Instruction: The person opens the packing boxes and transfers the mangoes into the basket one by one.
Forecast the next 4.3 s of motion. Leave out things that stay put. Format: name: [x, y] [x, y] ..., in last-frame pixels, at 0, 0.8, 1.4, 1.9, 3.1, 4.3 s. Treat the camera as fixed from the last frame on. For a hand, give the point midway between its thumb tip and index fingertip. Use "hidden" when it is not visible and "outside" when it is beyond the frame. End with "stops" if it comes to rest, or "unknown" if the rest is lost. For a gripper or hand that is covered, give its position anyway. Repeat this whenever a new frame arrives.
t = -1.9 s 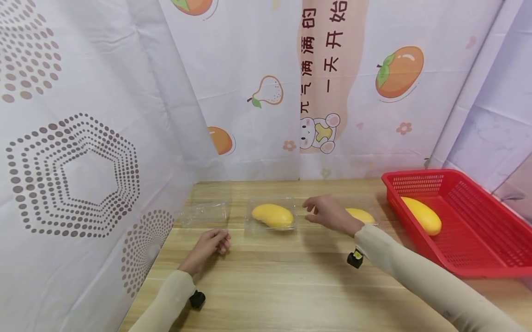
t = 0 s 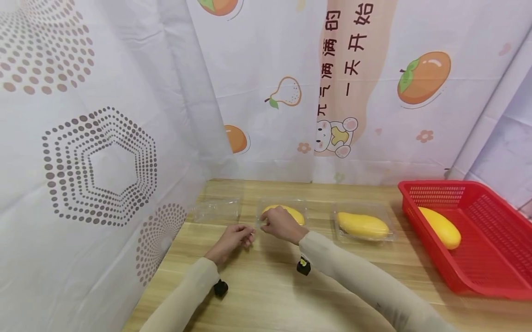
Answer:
right hand: [259, 226] [259, 225] [256, 232] [258, 230] [260, 226] [278, 223]

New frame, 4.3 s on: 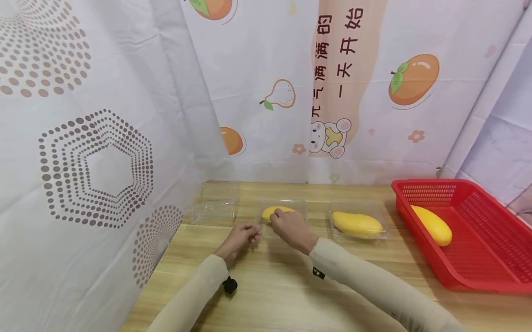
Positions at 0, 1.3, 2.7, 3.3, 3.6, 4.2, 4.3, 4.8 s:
right hand: [274, 223] [288, 197] [304, 179] [305, 185] [307, 192] [307, 198] stops

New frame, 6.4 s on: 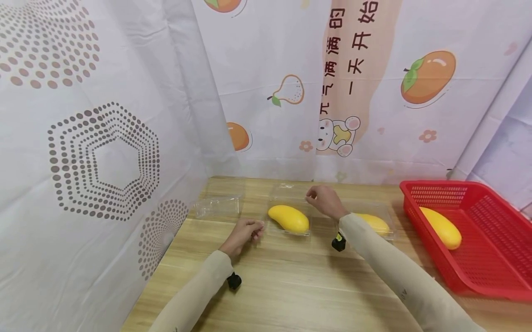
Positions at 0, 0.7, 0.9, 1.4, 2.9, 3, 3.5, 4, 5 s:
yellow mango: [288, 219] [288, 219] [288, 218] [288, 218] [285, 217] [285, 217] [284, 212] [285, 209] [290, 204]
right hand: [306, 200] [290, 212] [289, 217] [291, 222] [290, 227] [290, 226] [290, 218] [291, 213] [297, 207]

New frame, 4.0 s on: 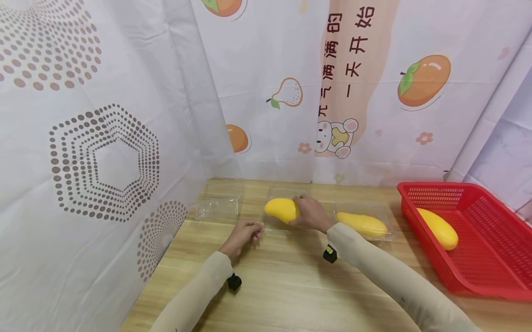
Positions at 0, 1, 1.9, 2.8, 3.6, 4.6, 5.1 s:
yellow mango: [283, 210] [289, 205] [299, 200] [312, 196] [324, 192] [344, 188] [354, 186]
right hand: [290, 214] [296, 208] [305, 204] [319, 200] [331, 196] [352, 193] [363, 191]

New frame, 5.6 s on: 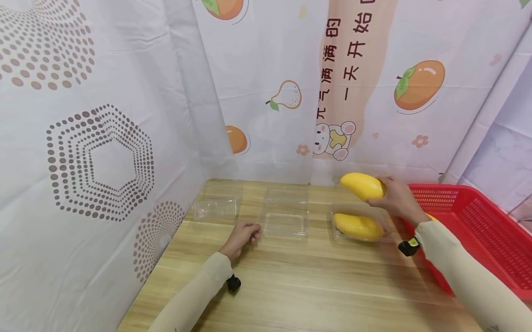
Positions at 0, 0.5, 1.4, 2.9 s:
yellow mango: [362, 186] [376, 186] [402, 188] [433, 200]
right hand: [371, 191] [384, 191] [408, 196] [445, 210]

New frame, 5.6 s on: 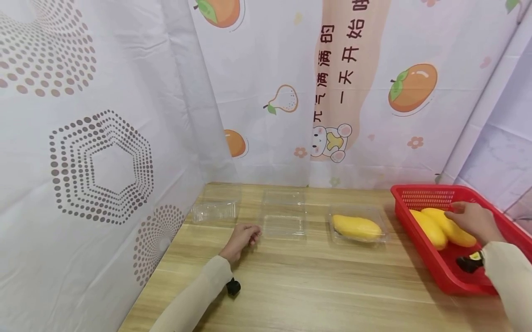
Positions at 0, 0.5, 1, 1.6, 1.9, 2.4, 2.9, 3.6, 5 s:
left hand: [258, 232] [258, 232] [259, 233] [280, 240] [296, 243] [316, 241] [327, 239] [335, 239] [336, 239]
right hand: [452, 212] [422, 205] [397, 215] [374, 221] [366, 224] [352, 230] [343, 234] [337, 240] [339, 237]

